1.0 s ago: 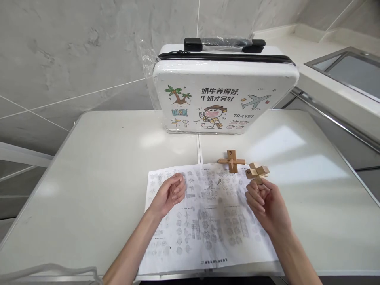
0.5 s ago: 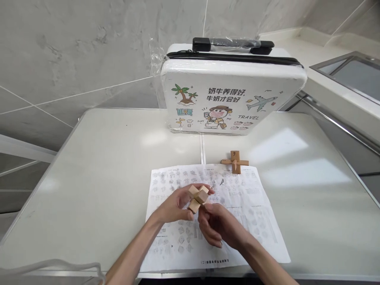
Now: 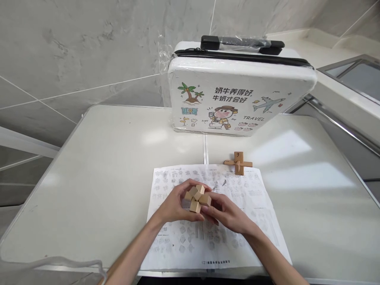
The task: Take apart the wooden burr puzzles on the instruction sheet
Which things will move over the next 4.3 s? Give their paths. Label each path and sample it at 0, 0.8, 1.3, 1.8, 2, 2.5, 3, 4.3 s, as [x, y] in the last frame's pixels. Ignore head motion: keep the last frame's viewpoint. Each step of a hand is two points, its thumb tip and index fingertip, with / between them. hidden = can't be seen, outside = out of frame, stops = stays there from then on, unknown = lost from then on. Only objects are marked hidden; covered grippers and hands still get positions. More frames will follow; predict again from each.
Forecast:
light wooden burr puzzle: [198, 198] [198, 194] [200, 196] [199, 189] [199, 188] [204, 184] [197, 181] [191, 183]
left hand: [206, 222]/[205, 189] [209, 211]/[205, 183] [212, 215]/[207, 187] [195, 189]/[192, 171] [195, 190]/[191, 170] [189, 186]/[197, 183] [193, 182]/[190, 180] [194, 194]/[189, 169]
right hand: [200, 206]/[201, 214] [207, 197]/[204, 193] [208, 198]/[204, 193] [211, 194]/[208, 190] [211, 194]/[208, 189] [214, 190]/[210, 186] [210, 191]/[206, 187] [205, 190]/[201, 185]

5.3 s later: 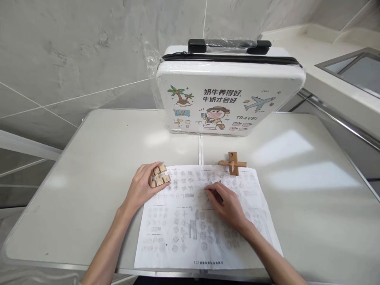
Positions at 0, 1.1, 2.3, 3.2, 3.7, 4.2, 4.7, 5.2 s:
brown wooden cross puzzle: [233, 163] [233, 163] [234, 163] [208, 188] [205, 184] [208, 189] [212, 185] [211, 183]
left hand: [168, 182]/[162, 164] [205, 185]/[201, 191] [205, 184]/[199, 191] [215, 211]/[213, 174] [213, 205]/[206, 169] [214, 211]/[210, 172] [214, 206]/[208, 173] [213, 203]/[206, 187]
right hand: [210, 192]/[206, 193] [218, 182]/[219, 190] [230, 168]/[226, 175] [209, 200]/[213, 209] [216, 195]/[212, 193] [217, 185]/[223, 198] [219, 185]/[218, 195] [217, 185]/[216, 197]

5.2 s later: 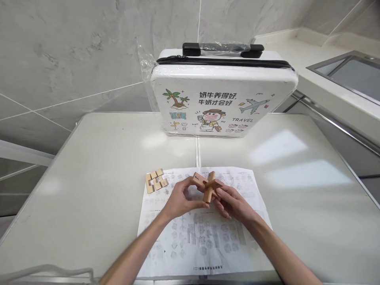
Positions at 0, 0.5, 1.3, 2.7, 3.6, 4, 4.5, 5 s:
brown wooden cross puzzle: [209, 187] [207, 184] [208, 184] [216, 177] [211, 184] [202, 196] [206, 206] [204, 213]
brown notched wooden slat: hidden hidden hidden [179, 180] [178, 183] [168, 179] stops
brown slotted wooden slat: hidden hidden hidden [209, 170] [204, 179] [201, 193] [191, 200] [186, 204]
left hand: [212, 207]/[204, 191] [210, 205]/[202, 186] [203, 186]/[203, 184] [177, 166]/[179, 175] [179, 168]/[182, 170] [192, 185]/[195, 189] [183, 193]/[186, 193] [176, 196]/[177, 198]
right hand: [216, 188]/[215, 201] [214, 187]/[214, 198] [214, 186]/[215, 198] [222, 179]/[220, 191] [218, 186]/[218, 199] [211, 197]/[207, 201] [205, 204]/[205, 199] [204, 208]/[206, 202]

